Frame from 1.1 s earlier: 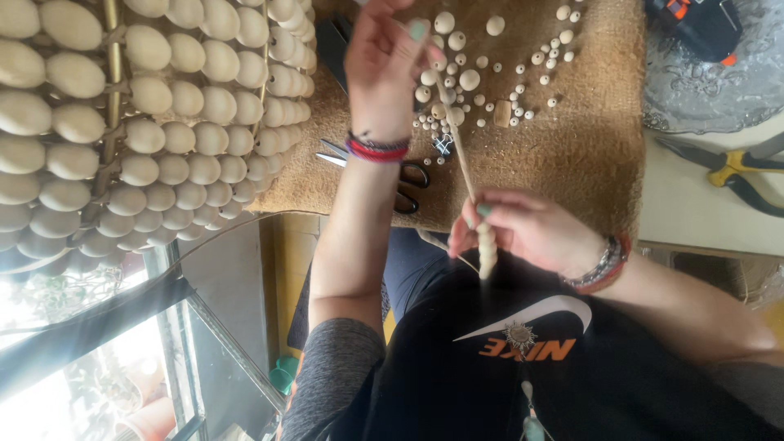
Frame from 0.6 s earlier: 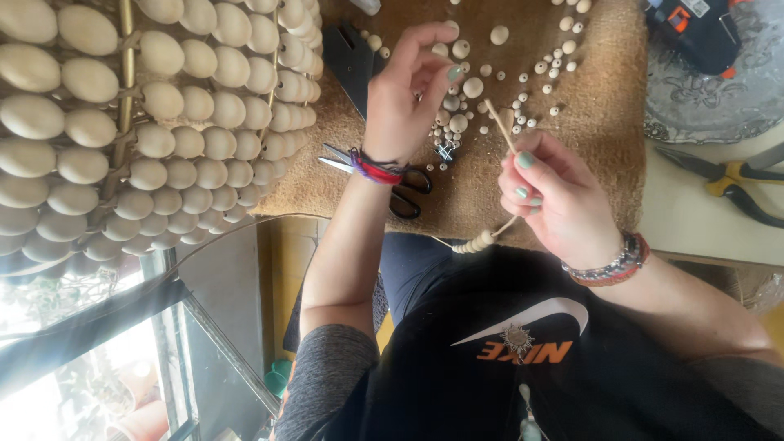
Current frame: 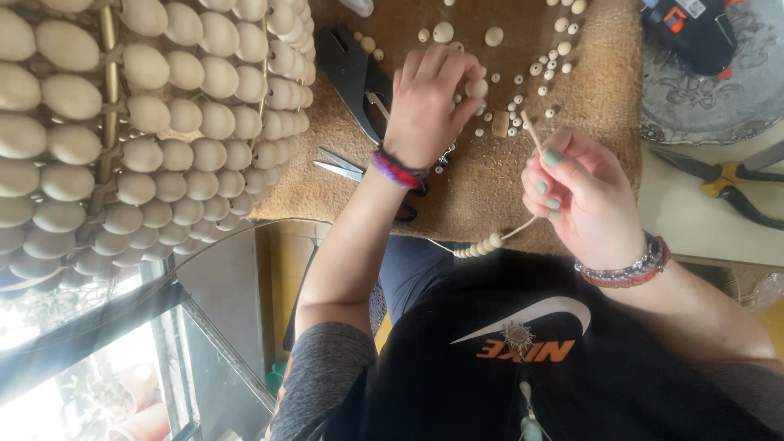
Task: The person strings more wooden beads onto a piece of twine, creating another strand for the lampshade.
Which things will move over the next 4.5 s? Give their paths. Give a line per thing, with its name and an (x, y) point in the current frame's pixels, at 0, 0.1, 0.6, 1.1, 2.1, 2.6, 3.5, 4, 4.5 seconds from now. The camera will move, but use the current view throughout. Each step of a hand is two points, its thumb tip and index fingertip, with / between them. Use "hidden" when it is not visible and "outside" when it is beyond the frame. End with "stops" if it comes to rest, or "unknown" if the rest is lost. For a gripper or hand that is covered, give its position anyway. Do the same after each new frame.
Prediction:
large round wooden bead: (477, 88) (485, 99) (518, 56) (532, 58) stops
large round wooden bead: hidden hidden hidden hidden (492, 112) (540, 168) (534, 184) (531, 192) (547, 195)
large round wooden bead: (455, 124) (455, 124) (455, 124) (455, 124) hidden hidden (477, 132) (524, 178) hidden
large round wooden bead: (443, 33) (443, 33) (443, 33) (443, 33) (443, 33) (443, 33) (443, 33) (443, 33) (504, 95)
left hand: (476, 108)/(473, 84) (479, 117)/(482, 92) (516, 60)/(515, 41) outside (492, 139)/(487, 68) (462, 142)/(461, 114) (477, 149)/(491, 92) (435, 56)/(440, 25) (494, 120)/(505, 93)
right hand: (544, 163)/(554, 176) (543, 165)/(554, 176) (539, 169)/(550, 178) (546, 165)/(556, 171) (525, 165)/(535, 178) (537, 157)/(526, 169) (511, 174)/(493, 184) (514, 168)/(512, 192) (525, 160)/(508, 177)

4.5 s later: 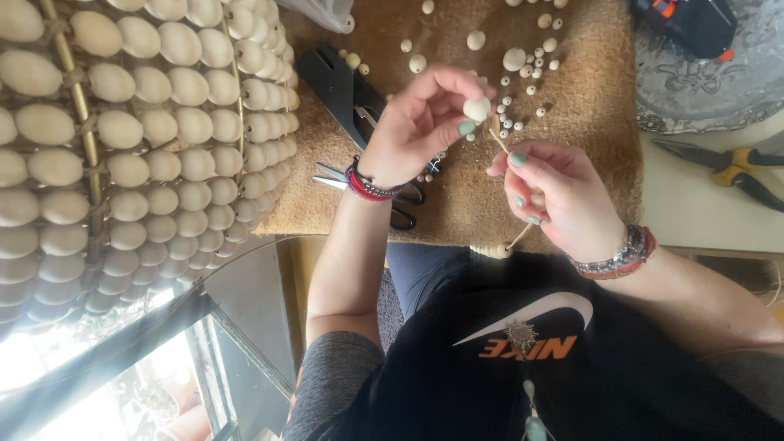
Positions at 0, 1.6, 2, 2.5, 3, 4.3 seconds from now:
twine strand with wooden beads: (524, 232) (514, 215) (518, 219) (503, 240) (489, 249) (494, 235)
large round wooden bead: hidden hidden (503, 100) (449, 137) (483, 193) hidden
left hand: (473, 130)/(480, 104) outside/(534, 18) (502, 127)/(499, 95) (449, 160)/(459, 125) (482, 195)/(488, 168) (456, 107)/(463, 99)
right hand: (512, 166)/(496, 183) (538, 165)/(517, 182) (535, 162)/(523, 197) (508, 188)/(508, 223) (508, 180)/(466, 198) (511, 165)/(501, 171)

